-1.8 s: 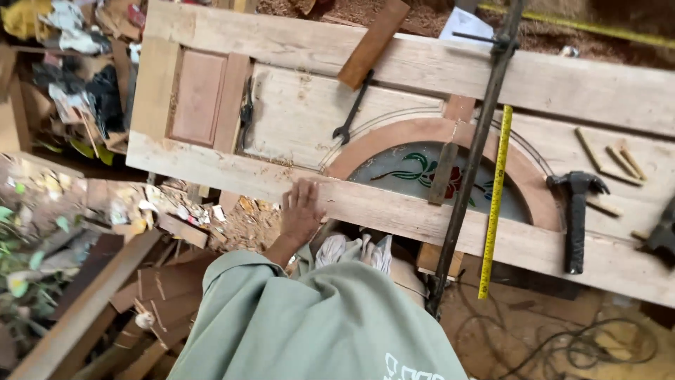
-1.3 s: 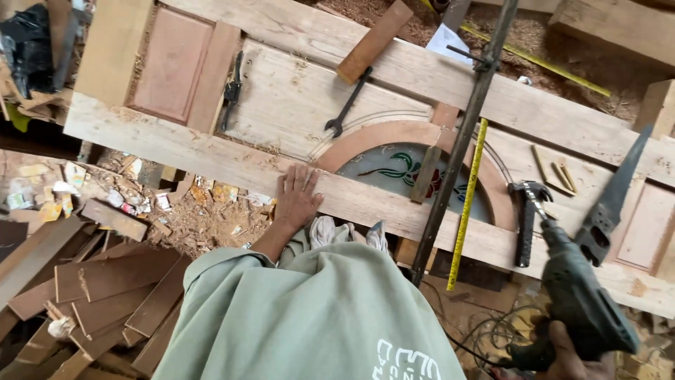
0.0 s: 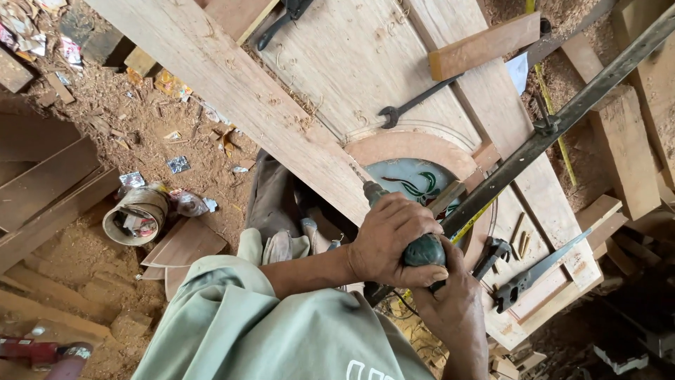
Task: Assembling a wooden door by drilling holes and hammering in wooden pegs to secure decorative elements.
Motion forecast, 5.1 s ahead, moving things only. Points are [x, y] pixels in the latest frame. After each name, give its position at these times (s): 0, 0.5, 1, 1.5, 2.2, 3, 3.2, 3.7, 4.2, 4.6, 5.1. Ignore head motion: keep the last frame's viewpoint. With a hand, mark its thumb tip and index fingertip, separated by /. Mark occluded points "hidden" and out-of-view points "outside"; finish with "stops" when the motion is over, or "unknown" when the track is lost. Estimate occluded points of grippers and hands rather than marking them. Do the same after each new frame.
dark green corded electric drill: [413, 239] [409, 232] [407, 236] [408, 233] [407, 210] [399, 196] [399, 197] [396, 196] [394, 195] [393, 194] [386, 188]
left hand: [442, 277]/[437, 230] [438, 264]/[432, 223] [438, 263]/[430, 223] [443, 256]/[433, 217] [429, 223]/[423, 192] [415, 204]/[413, 177] [414, 204]/[412, 179] [409, 204]/[408, 179] [407, 203]/[405, 178] [415, 206]/[409, 176] [402, 195]/[398, 172]
right hand: [420, 280]/[439, 239] [415, 272]/[432, 233] [408, 270]/[427, 234] [412, 277]/[427, 231] [412, 249]/[433, 209] [405, 235]/[424, 196] [403, 237]/[424, 196] [397, 232]/[421, 198] [396, 229]/[418, 195] [396, 231]/[412, 197] [389, 223]/[402, 192]

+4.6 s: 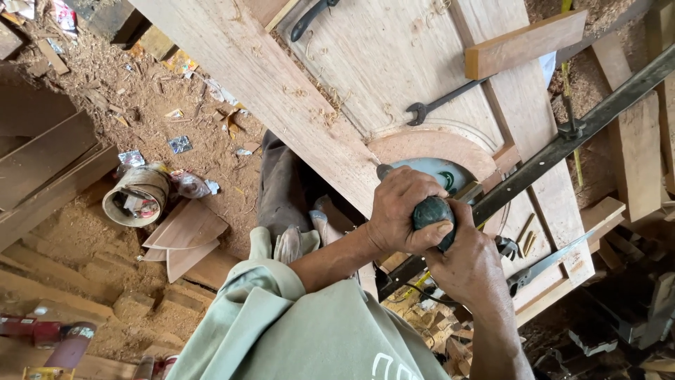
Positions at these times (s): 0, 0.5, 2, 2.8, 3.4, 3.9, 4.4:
dark green corded electric drill: [425, 208] [416, 200] outside [519, 365] [520, 353] [522, 352] [527, 343]
left hand: [455, 229]/[447, 194] [440, 214]/[434, 187] [411, 241]/[422, 227] outside/[546, 376] outside/[543, 360] outside/[548, 360] [567, 367]/[552, 350]
right hand: [423, 244]/[440, 209] [415, 234]/[429, 201] outside outside/[509, 366] [501, 375]/[511, 355] [499, 374]/[508, 354] [507, 365]/[511, 347]

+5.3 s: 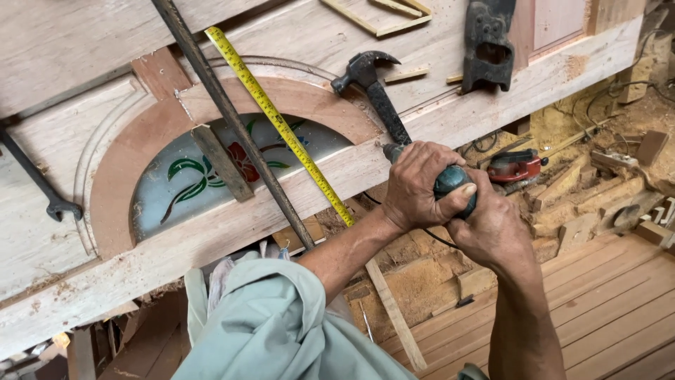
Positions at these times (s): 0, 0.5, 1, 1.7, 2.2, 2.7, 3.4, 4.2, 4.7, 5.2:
dark green corded electric drill: [443, 179] [440, 178] [475, 210] [342, 187] [197, 151] [161, 142] [147, 138] [141, 139] [144, 139] [148, 138]
left hand: [474, 188]/[462, 162] [470, 187]/[459, 165] [509, 256]/[499, 195] [171, 149]/[141, 134] [170, 119]/[136, 89] [153, 174]/[98, 88] [97, 157]/[80, 109] [87, 161]/[68, 112] [84, 160]/[67, 115] [92, 152]/[74, 109]
right hand: [456, 203]/[460, 178] [459, 221]/[462, 180] [485, 249]/[508, 195] [364, 253]/[392, 166] [220, 203]/[222, 124] [217, 189]/[207, 125] [207, 179]/[210, 117] [205, 176]/[208, 120] [214, 178]/[214, 122] [211, 173]/[215, 117]

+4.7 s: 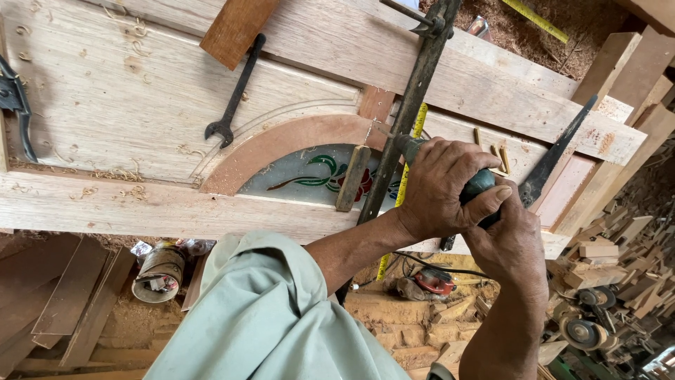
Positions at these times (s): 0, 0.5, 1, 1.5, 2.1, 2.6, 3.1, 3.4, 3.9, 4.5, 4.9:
dark green corded electric drill: [467, 178] [466, 178] [466, 176] [467, 173] [468, 169] [464, 167] [462, 166] [460, 165] [458, 162] stops
left hand: [509, 193]/[498, 162] [506, 189]/[498, 159] [506, 188]/[498, 159] [505, 189]/[497, 156] [507, 177]/[496, 152] [503, 172]/[491, 153] [499, 169]/[487, 152] [496, 171]/[486, 152] [493, 165]/[482, 150] [488, 160]/[476, 148] [487, 160]/[476, 147]
right hand: [460, 216]/[482, 187] [460, 212]/[483, 185] [459, 211]/[483, 184] [460, 210]/[481, 189] [464, 207]/[482, 184] [459, 206]/[480, 181] [457, 205]/[476, 179] [455, 203]/[474, 179] [450, 197]/[471, 179] [445, 188]/[467, 177] [452, 192]/[468, 178]

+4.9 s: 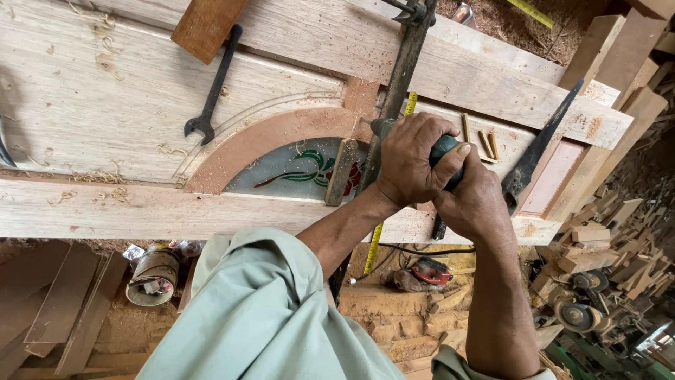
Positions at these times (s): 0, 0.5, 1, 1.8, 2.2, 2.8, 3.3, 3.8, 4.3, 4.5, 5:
dark green corded electric drill: [435, 149] [436, 149] [438, 149] [420, 142] [440, 157] [463, 185] [436, 187] [434, 171] [433, 170] [437, 168] [432, 156]
left hand: [466, 147]/[455, 135] [466, 147]/[455, 135] [470, 148]/[459, 139] [449, 146]/[441, 136] [475, 161]/[464, 141] [349, 146]/[357, 109] [445, 219]/[440, 147] [472, 196]/[461, 152] [472, 193]/[460, 153] [474, 189]/[461, 150] [467, 171]/[453, 138]
right hand: [434, 181]/[451, 166] [436, 185]/[450, 166] [435, 191]/[448, 172] [421, 180]/[433, 169] [434, 196]/[451, 172] [459, 230]/[494, 193] [428, 216]/[452, 183] [427, 209]/[450, 176] [427, 209]/[450, 177] [434, 206]/[453, 176] [434, 199]/[450, 166]

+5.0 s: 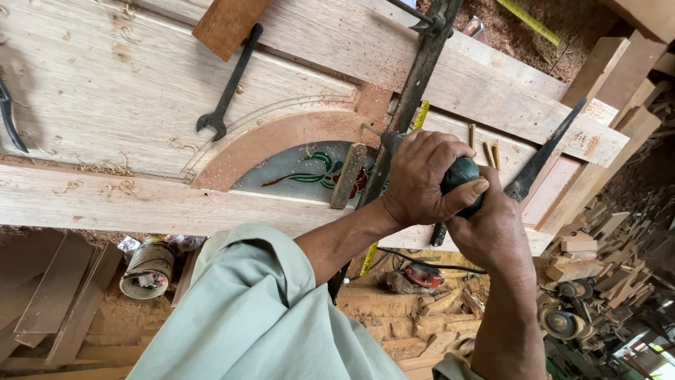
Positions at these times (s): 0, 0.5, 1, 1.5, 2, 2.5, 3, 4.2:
dark green corded electric drill: [449, 169] [446, 163] [422, 154] [455, 183] [491, 128] [481, 117] [479, 115] [451, 100]
left hand: [486, 187]/[473, 154] [479, 176]/[465, 149] [452, 158]/[440, 138] [347, 62]/[340, 33] [337, 65]/[330, 29] stops
right hand: [446, 210]/[464, 178] [445, 199]/[458, 171] [425, 189]/[436, 158] [464, 228]/[482, 180] [494, 172]/[530, 126] [483, 160]/[515, 116] [482, 156]/[514, 116] [460, 138]/[477, 95]

